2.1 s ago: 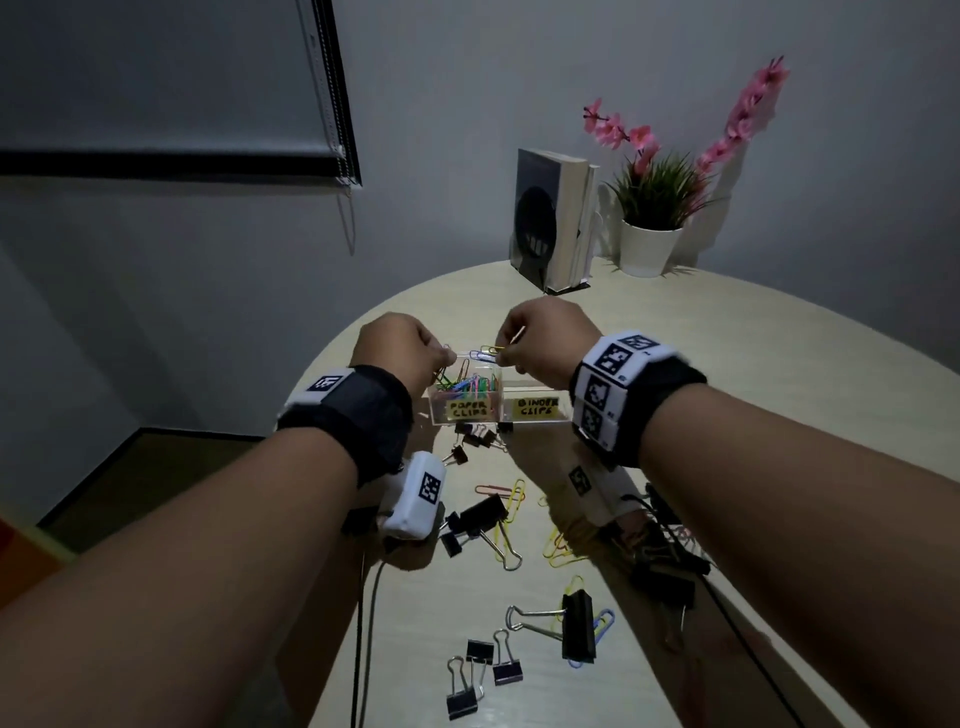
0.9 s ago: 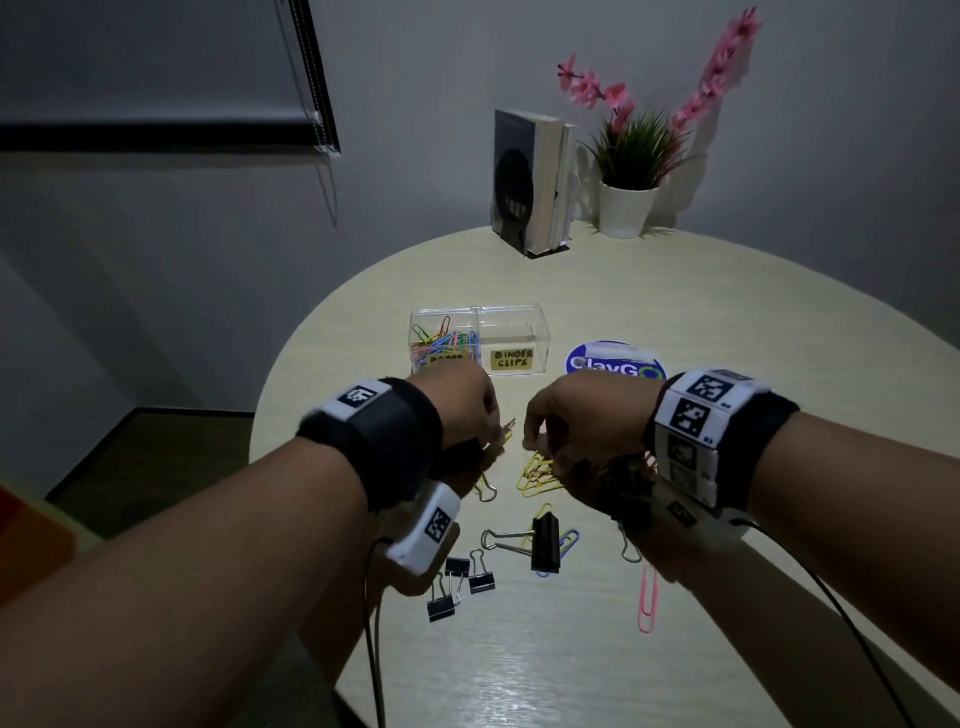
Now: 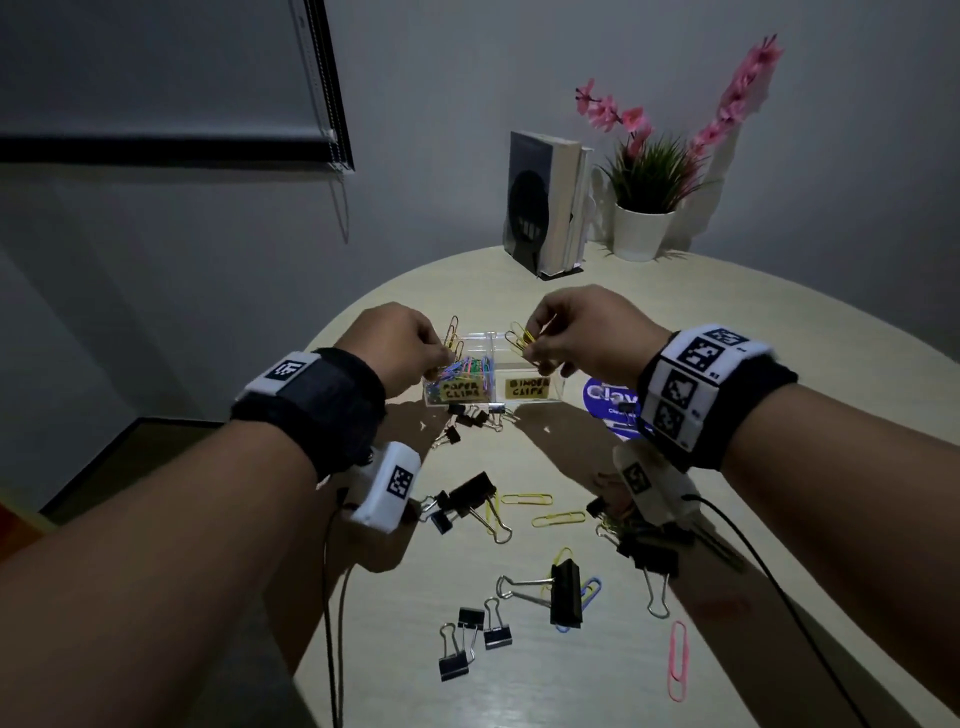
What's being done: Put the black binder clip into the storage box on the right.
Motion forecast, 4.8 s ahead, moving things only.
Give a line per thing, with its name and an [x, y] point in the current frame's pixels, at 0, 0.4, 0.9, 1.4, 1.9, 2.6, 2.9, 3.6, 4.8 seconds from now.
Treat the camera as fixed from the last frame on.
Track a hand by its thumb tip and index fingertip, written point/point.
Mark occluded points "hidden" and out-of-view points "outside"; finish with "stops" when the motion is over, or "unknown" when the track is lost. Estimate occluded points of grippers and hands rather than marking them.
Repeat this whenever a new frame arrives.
medium black binder clip: [471, 494] [471, 494] [471, 494] hidden hidden hidden [479, 458] stops
bunch of yellow paper clips: [519, 338] [461, 360] hidden hidden hidden hidden hidden hidden hidden
yellow paper clip: [558, 519] [558, 519] [558, 519] [558, 519] [558, 519] [549, 560] [547, 475] hidden hidden
left hand: [455, 353]/[439, 366] [454, 332]/[433, 362] [473, 486]/[469, 465] [481, 488]/[464, 479] [530, 490]/[530, 477] [507, 485]/[503, 475] [476, 436]/[468, 426] [442, 339]/[442, 325] [618, 594]/[570, 568]
right hand: [529, 353]/[533, 346] [471, 335]/[477, 335] [540, 495]/[540, 495] [577, 514]/[573, 512] [570, 530]/[556, 524] [572, 553]/[568, 556] [574, 486]/[560, 480] [488, 356]/[490, 348] [726, 624]/[727, 617]

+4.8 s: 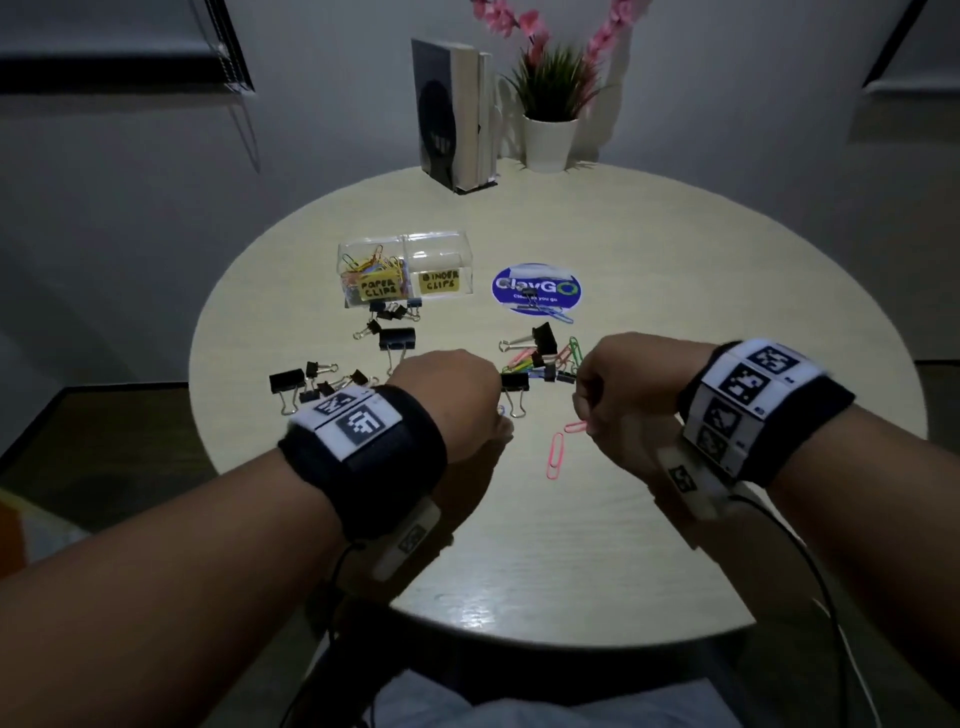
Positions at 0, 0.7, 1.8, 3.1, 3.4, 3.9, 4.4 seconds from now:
pink paper clip: [555, 455] [553, 458] [397, 228] hidden hidden hidden hidden
green paper clip: [574, 354] [574, 354] [574, 354] [574, 354] [568, 366] [558, 384] [562, 382]
left hand: [509, 416]/[474, 407] [464, 376]/[449, 392] [339, 229]/[340, 249] [477, 334]/[480, 335] [490, 345]/[485, 337] [471, 351]/[465, 349] [470, 352]/[465, 353]
right hand: [591, 426]/[591, 420] [569, 457]/[573, 450] [393, 238]/[396, 234] [542, 348]/[556, 359] [523, 367]/[546, 361] [569, 395]/[563, 377] [569, 395]/[568, 380]

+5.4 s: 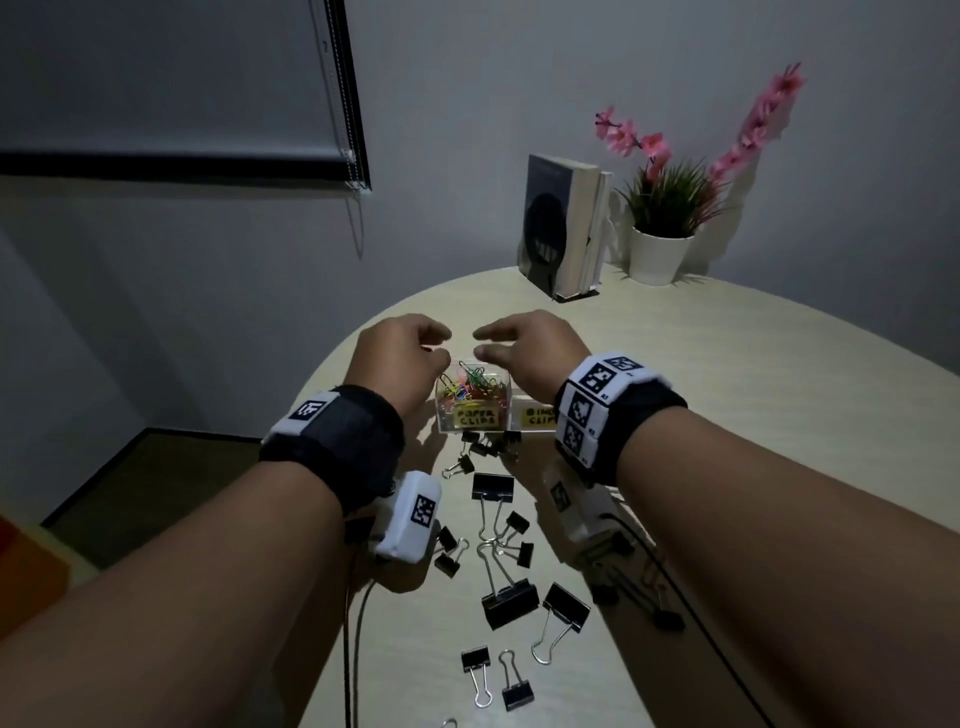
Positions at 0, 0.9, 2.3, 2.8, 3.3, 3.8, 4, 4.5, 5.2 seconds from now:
red paper clip: [662, 567] [662, 567] [655, 527] hidden hidden hidden hidden hidden hidden
blue paper clip: [710, 683] [710, 683] [640, 635] [649, 620] [488, 401] [473, 345] [475, 382] hidden hidden
left hand: [441, 352]/[450, 335] [604, 578]/[611, 535] [608, 613]/[608, 589] [622, 572]/[610, 577] [482, 425]/[478, 398] [473, 362]/[472, 355] [457, 360]/[451, 333] [467, 577]/[429, 513] [455, 527]/[459, 512]
right hand: [475, 349]/[473, 337] [715, 509]/[706, 500] [672, 568]/[653, 552] [669, 578]/[664, 570] [628, 472]/[603, 441] [500, 356]/[490, 340] [501, 356]/[498, 341] [590, 517]/[623, 500] [577, 521]/[573, 519]

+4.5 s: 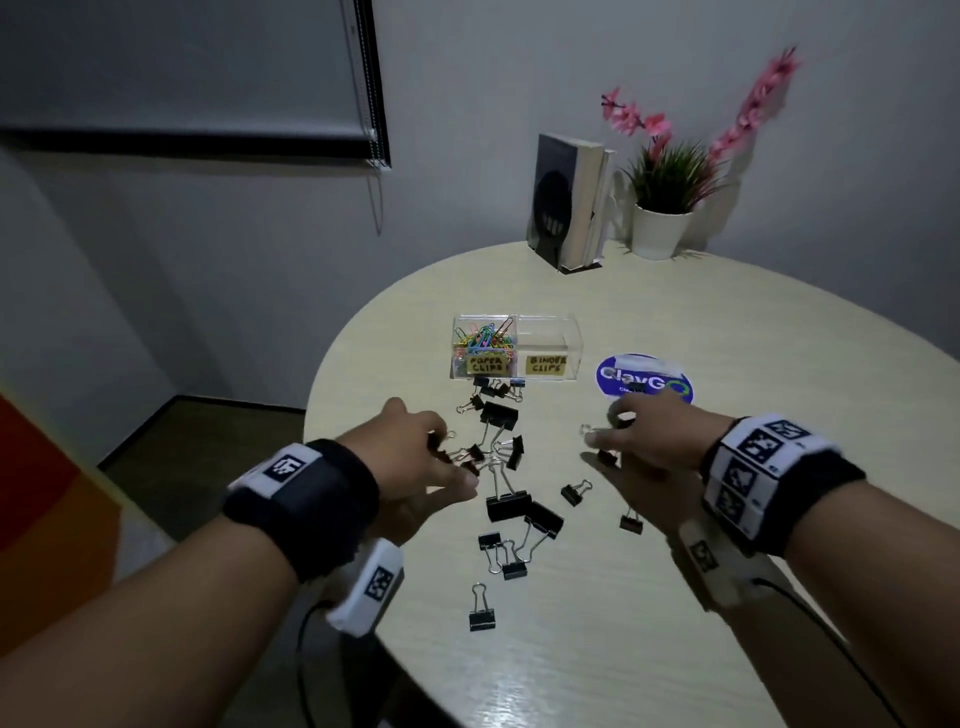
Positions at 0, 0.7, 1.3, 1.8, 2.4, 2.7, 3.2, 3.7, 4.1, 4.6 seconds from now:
large black binder clip: [509, 506] [509, 506] [509, 506] [509, 506] [509, 506] [509, 506] [514, 496] [520, 477] [530, 294] [554, 329]
medium black binder clip: [498, 414] [498, 414] [498, 414] [504, 403] [510, 390] [509, 407] hidden hidden hidden hidden
left hand: [477, 479]/[445, 437] [467, 445]/[471, 437] [499, 378]/[492, 386] [553, 319]/[543, 312] [511, 408]/[516, 386] [509, 413]/[506, 401] [522, 509]/[525, 483] [521, 488]/[535, 475] [536, 305]/[535, 288] [555, 338]/[550, 301]
right hand: [581, 440]/[610, 432] [570, 444]/[566, 442] [616, 390]/[597, 381] [617, 332]/[603, 323] [620, 356]/[616, 338] [644, 414]/[645, 405] [594, 469]/[581, 471] [573, 494]/[563, 490] [588, 468]/[576, 463] [599, 416]/[588, 412]

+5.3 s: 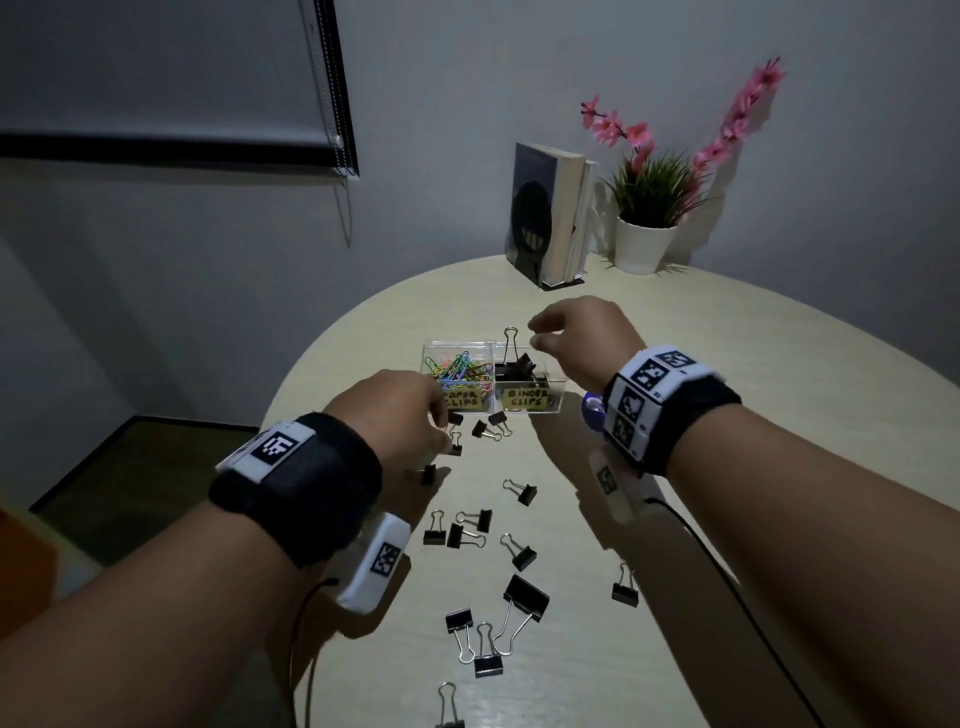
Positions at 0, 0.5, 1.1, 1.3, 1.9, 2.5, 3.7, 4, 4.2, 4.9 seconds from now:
medium black binder clip: [525, 597] [520, 583] [521, 563] [509, 555] [525, 538] [542, 496] [545, 490] hidden hidden hidden
small black binder clip: [459, 621] [459, 621] [458, 561] hidden hidden hidden hidden hidden hidden hidden
left hand: [450, 443]/[442, 427] [477, 603]/[464, 525] [457, 594]/[469, 527] [454, 583]/[465, 547] [463, 533]/[466, 516] [529, 337]/[531, 324] [457, 460]/[461, 455] [498, 519]/[505, 491] [486, 525]/[497, 522] [483, 512]/[490, 510]
right hand: [535, 337]/[531, 327] [510, 638]/[499, 533] [522, 593]/[490, 525] [512, 566]/[504, 534] [549, 539]/[536, 517] [573, 350]/[572, 329] [540, 511]/[530, 498] [610, 589]/[615, 577] [624, 601]/[608, 589] [584, 559]/[595, 558]

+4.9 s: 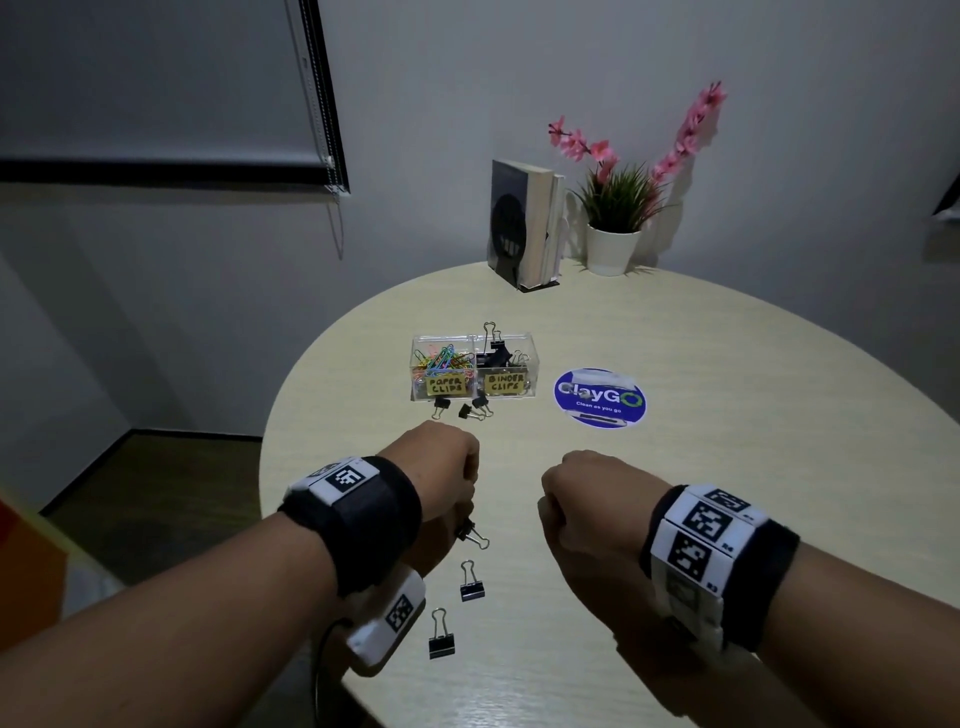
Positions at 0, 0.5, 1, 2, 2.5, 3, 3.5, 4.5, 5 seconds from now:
small black binder clip: [441, 645] [441, 645] hidden hidden [474, 568] [479, 584] [457, 529] hidden hidden
left hand: [467, 475]/[474, 474] [478, 367]/[486, 365] [499, 312]/[489, 294] [453, 634]/[433, 605] [484, 577]/[500, 572] [482, 579]/[498, 572] [464, 539]/[471, 535] [482, 339]/[480, 340] [447, 421]/[436, 409]
right hand: [553, 508]/[563, 509] [565, 429]/[567, 434] [533, 334]/[535, 338] [470, 548]/[457, 533] [488, 437]/[484, 427] [465, 417]/[470, 422] [491, 424]/[487, 420] [520, 353]/[520, 355] [501, 423]/[504, 428]

